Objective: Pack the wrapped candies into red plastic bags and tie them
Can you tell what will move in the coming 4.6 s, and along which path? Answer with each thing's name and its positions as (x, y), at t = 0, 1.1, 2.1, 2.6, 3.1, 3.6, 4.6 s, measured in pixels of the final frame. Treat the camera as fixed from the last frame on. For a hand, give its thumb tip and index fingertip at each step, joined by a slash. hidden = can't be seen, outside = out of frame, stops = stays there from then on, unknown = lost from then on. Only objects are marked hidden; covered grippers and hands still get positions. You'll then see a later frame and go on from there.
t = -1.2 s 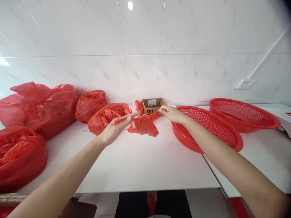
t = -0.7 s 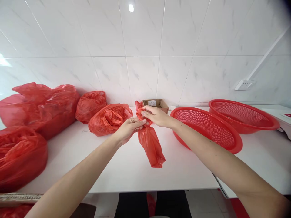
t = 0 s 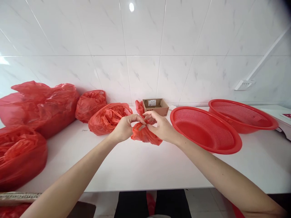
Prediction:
small red plastic bag: (145, 133) (142, 143) outside hidden hidden hidden hidden
open red bag of spare plastic bags: (109, 118) (109, 118) (109, 118) (109, 118) (109, 118) (109, 118) (106, 132)
left hand: (144, 127)/(143, 125) (139, 122)/(139, 123) outside unknown
right hand: (148, 125)/(144, 117) (145, 132)/(144, 127) (145, 148)/(144, 149) (146, 161)/(148, 161) (146, 161)/(148, 162) (170, 161)/(167, 158) (127, 140)/(123, 141)

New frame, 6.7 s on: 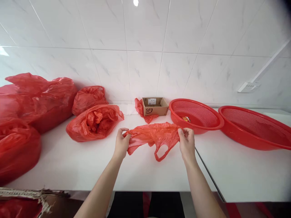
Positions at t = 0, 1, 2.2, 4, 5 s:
small red plastic bag: (155, 136) (144, 148) (155, 179) (152, 158) (142, 162)
red, yellow and black wrapped candies: (186, 119) (186, 119) (179, 130) (159, 149) (155, 153)
red and gold wrapped candies: hidden hidden (171, 127) (171, 115) (143, 160)
left hand: (131, 134)/(127, 130) (125, 142)/(121, 144) (137, 151)/(139, 147) (128, 151)/(124, 146) (119, 156)/(114, 147)
right hand: (180, 128)/(182, 131) (164, 155)/(156, 145) (180, 137)/(177, 123) (168, 120)/(167, 117) unknown

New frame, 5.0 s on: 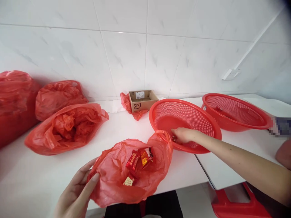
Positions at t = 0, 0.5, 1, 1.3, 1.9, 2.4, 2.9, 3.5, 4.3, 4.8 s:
small red plastic bag: (131, 171) (129, 170) (127, 171) (132, 172) (121, 176) (123, 173) (123, 164) (112, 171) (130, 152) (127, 140)
red and gold wrapped candies: (131, 168) (132, 168) (132, 168) (131, 168) (120, 171) hidden hidden hidden hidden hidden
left hand: (98, 173)/(95, 158) (95, 171)/(91, 157) (94, 176)/(89, 159) (101, 178)/(103, 162) (82, 174)/(84, 173) (26, 139)/(35, 144) (53, 114)/(67, 111) (130, 116)/(123, 136) (120, 121)/(129, 115) (107, 155)/(107, 165)

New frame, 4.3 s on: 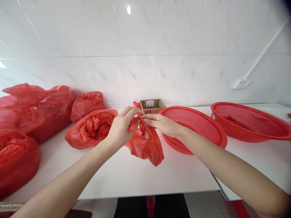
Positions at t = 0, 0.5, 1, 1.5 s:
small red plastic bag: (145, 143) (141, 138) (143, 162) (139, 139)
left hand: (138, 120)/(145, 116) (128, 145)/(127, 154) (150, 133)/(145, 140) (140, 127)/(142, 129)
right hand: (143, 120)/(137, 123) (161, 116)/(162, 121) (137, 116)/(141, 121) (146, 123)/(144, 119)

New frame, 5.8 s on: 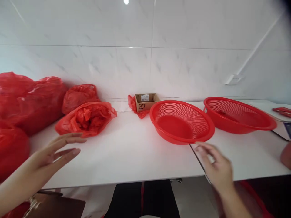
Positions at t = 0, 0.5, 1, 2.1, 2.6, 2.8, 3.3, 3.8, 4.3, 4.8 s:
small red plastic bag: hidden hidden hidden hidden hidden hidden hidden (120, 122) (149, 137) (147, 140)
open red bag of spare plastic bags: (86, 119) (86, 119) (86, 119) (83, 121) (89, 117) (91, 120) (92, 128) (89, 122) (92, 118) (92, 118)
red plastic colander basket: (238, 115) hidden hidden (172, 119) (175, 116) stops
red plastic colander basket: (181, 122) (181, 122) (183, 120) (214, 110) stops

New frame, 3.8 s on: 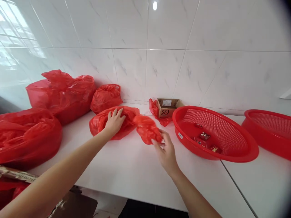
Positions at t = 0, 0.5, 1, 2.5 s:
small red plastic bag: (148, 129) (181, 154) (174, 155) (157, 168)
open red bag of spare plastic bags: (114, 122) (120, 120) stops
left hand: (121, 121)/(126, 119) (179, 154)/(180, 150) (136, 153)/(135, 154) (139, 170)/(134, 166)
right hand: (154, 140)/(153, 135) (180, 162)/(181, 161) (208, 170)/(216, 179) (190, 176)/(179, 156)

